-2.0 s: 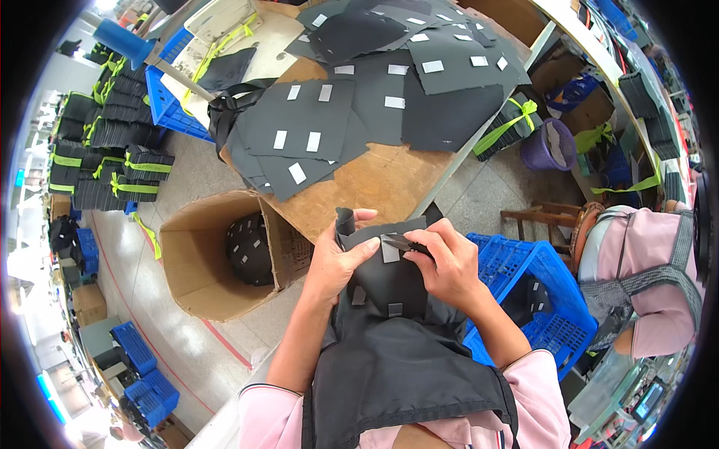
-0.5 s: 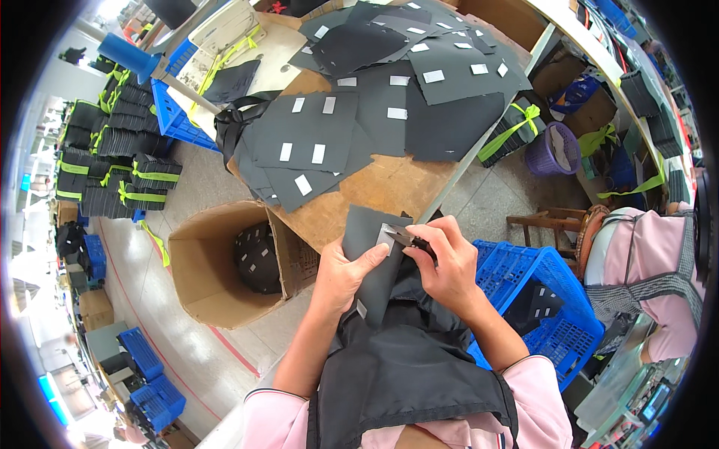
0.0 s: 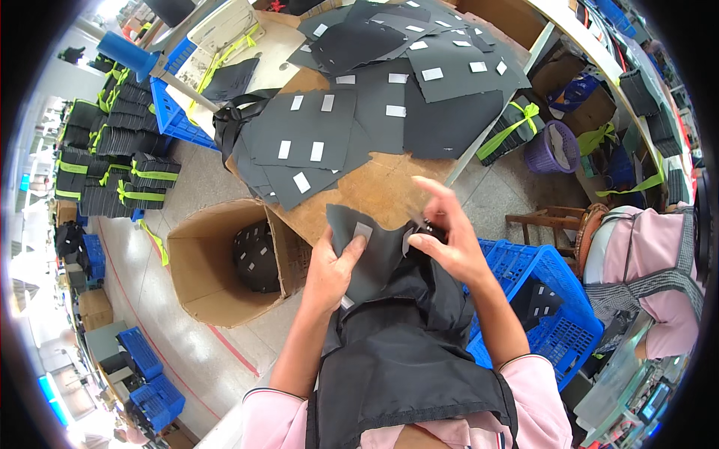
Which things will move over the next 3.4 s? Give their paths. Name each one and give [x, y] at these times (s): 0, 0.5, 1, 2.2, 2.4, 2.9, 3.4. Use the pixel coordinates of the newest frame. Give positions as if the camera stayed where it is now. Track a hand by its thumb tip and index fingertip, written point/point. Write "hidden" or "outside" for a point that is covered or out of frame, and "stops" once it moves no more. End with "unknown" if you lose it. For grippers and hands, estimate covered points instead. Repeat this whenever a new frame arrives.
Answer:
thread snips with orange cord: [427, 224] [414, 249] [400, 244] [366, 146] [373, 129] [325, 148] [351, 164]
black fabric panel with white tabs: [371, 254] [377, 262] [375, 252] [308, 136] [308, 132] [292, 132] [295, 160]
left hand: [364, 236]/[361, 224] [368, 239]/[358, 221] [373, 239]/[357, 220] [277, 152]/[265, 142] [279, 151]/[267, 145] [273, 151]/[264, 150] [271, 161]/[274, 161]
right hand: [410, 239]/[412, 203] [405, 257]/[415, 235] [401, 251]/[402, 235] [359, 150]/[357, 138] [363, 132]/[371, 117] [336, 144]/[329, 137] [342, 169]/[334, 167]

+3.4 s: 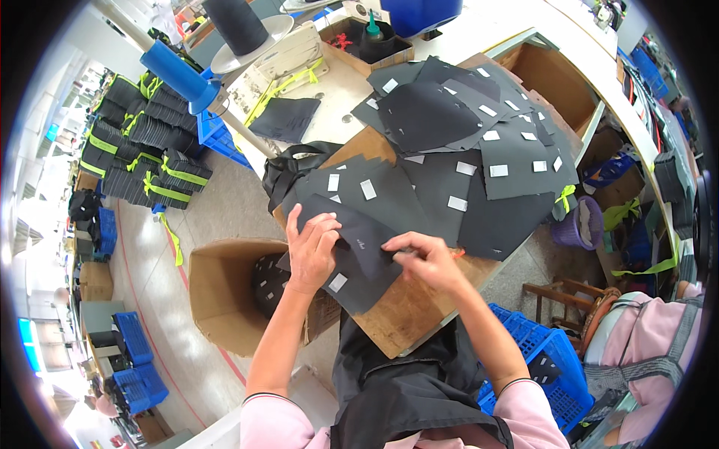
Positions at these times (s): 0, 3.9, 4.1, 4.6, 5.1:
thread snips with orange cord: [409, 254] [381, 188] [389, 186] [389, 189] [373, 174]
black fabric panel with white tabs: [354, 238] [382, 221] [381, 222] [384, 221] [371, 226]
left hand: [328, 232]/[333, 235] [362, 242]/[367, 227] [363, 242]/[368, 227] [362, 243]/[367, 228] [351, 238]/[360, 225]
right hand: [399, 256]/[392, 253] [388, 194]/[385, 185] [389, 191]/[389, 182] [387, 196]/[386, 183] [369, 177]/[372, 171]

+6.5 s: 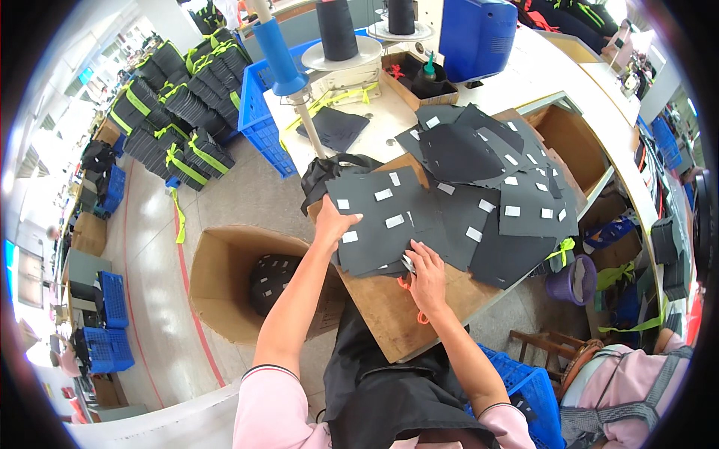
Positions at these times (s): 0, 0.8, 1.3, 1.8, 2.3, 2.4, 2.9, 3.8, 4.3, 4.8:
thread snips with orange cord: [409, 266] [457, 315] [442, 313] [521, 271] [520, 233] [514, 229] [524, 240] [487, 303] [464, 301] [451, 338]
black fabric panel with white tabs: [370, 218] [244, 257] hidden hidden hidden hidden hidden hidden hidden hidden
stack of black fabric panels with white tabs: [377, 222] [257, 254] hidden hidden hidden hidden hidden hidden hidden hidden
black fabric panel with white tabs: [461, 153] [461, 153] [461, 153] [468, 152] [454, 163] [453, 160] [445, 149] [441, 317] [435, 334] [421, 347]
left hand: [361, 215]/[343, 199] [243, 267]/[235, 258] [295, 286]/[283, 276] [469, 199]/[475, 160] [457, 212]/[459, 183] [455, 195]/[451, 180] [428, 167]/[422, 164] [412, 299]/[418, 294] [446, 326]/[446, 295] [428, 330]/[429, 320]
right hand: [416, 270]/[412, 253] [450, 306]/[446, 300] [444, 303]/[441, 298] [512, 267]/[512, 264] [517, 231]/[529, 218] [512, 230]/[525, 217] [517, 243]/[530, 228] [479, 315]/[467, 298] [445, 322]/[447, 309] [443, 344]/[458, 328]

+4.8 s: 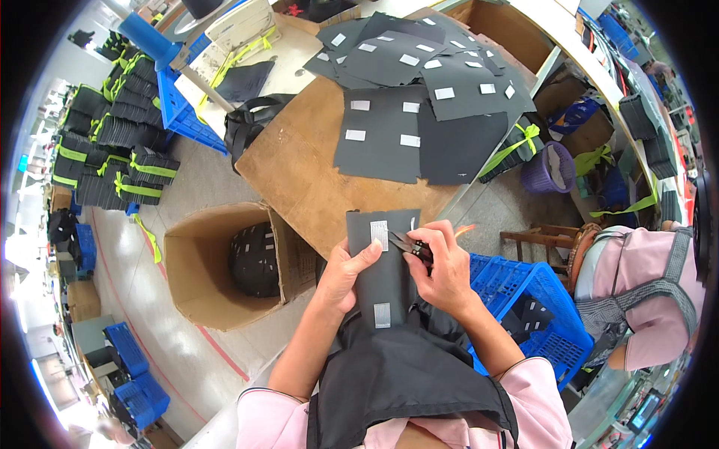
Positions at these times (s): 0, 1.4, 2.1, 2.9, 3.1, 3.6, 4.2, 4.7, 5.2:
thread snips with orange cord: [412, 247] [408, 262] [418, 259] [429, 260] [423, 274] [416, 271] [431, 278] [427, 279] [429, 267]
black fabric panel with white tabs: [381, 267] [378, 287] [381, 290] [386, 278] [387, 280] [387, 284] [387, 283] [387, 283] [384, 277]
left hand: [380, 244]/[382, 234] [383, 267]/[381, 251] [387, 272]/[384, 255] [385, 252]/[378, 246] [385, 251]/[376, 247] [384, 254]/[373, 249] [386, 255]/[374, 255] [384, 254]/[373, 256] [377, 252]/[365, 252]
right hand: [407, 256]/[414, 232] [411, 268]/[414, 253] [415, 265]/[417, 251] [417, 268]/[428, 244] [421, 283]/[428, 266] [419, 281]/[420, 265] [425, 283]/[428, 268] [422, 284]/[425, 270] [423, 272]/[431, 257]

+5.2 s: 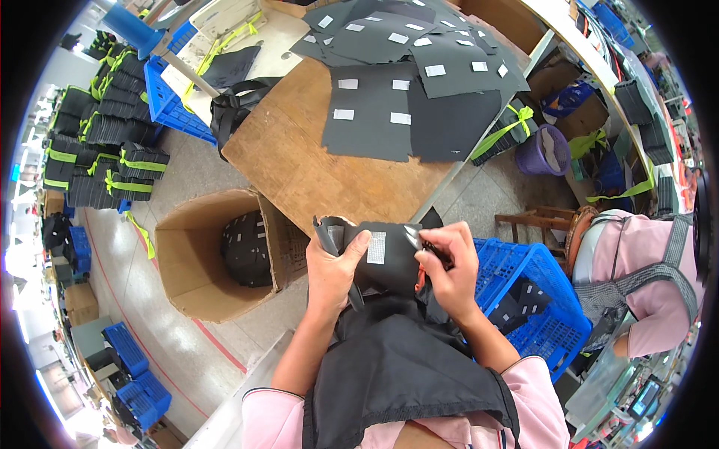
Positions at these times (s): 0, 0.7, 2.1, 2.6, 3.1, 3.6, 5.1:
thread snips with orange cord: [425, 245] [436, 224] [433, 214] [420, 223] [401, 236] [415, 238] [429, 147]
black fabric panel with white tabs: [376, 256] [353, 226] [381, 251] [381, 250] [382, 256] [383, 256] [289, 145]
left hand: [368, 230]/[356, 231] [310, 217]/[302, 208] [382, 231]/[381, 220] [377, 220]/[369, 208] [379, 225]/[357, 196] [376, 231]/[351, 192] [265, 151]/[222, 137]
right hand: [418, 251]/[426, 234] [410, 237]/[407, 230] [419, 221]/[411, 210] [404, 229]/[420, 200] [411, 247]/[409, 230] [414, 244]/[415, 228] [422, 155]/[429, 135]

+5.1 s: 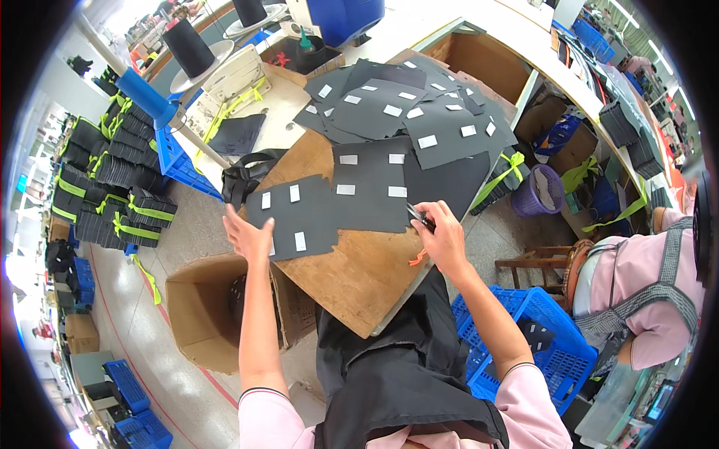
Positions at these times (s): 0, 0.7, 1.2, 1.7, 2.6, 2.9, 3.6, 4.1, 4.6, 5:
thread snips with orange cord: [420, 218] [374, 251] [387, 249] [389, 246] [398, 299] [411, 306] [395, 315] [398, 314] [405, 312] [402, 308]
black fabric panel with white tabs: [371, 185] [354, 202] [361, 281] [380, 264] [366, 333] [367, 332] [358, 346] stops
left hand: [269, 222]/[229, 207] [331, 223]/[329, 208] [343, 255]/[346, 235] [350, 238]/[349, 229] [381, 317]/[381, 300] [372, 306]/[369, 296] [382, 325]/[381, 308] [382, 327]/[382, 307] [378, 332]/[379, 307] [373, 327]/[375, 302]
right hand: [414, 226]/[419, 207] [379, 252]/[370, 238] [383, 253]/[375, 221] [386, 252]/[388, 231] [388, 304]/[395, 297] [403, 311]/[409, 291] [409, 318]/[403, 306] [411, 320]/[405, 308] [412, 318]/[410, 306] [401, 312]/[401, 301]

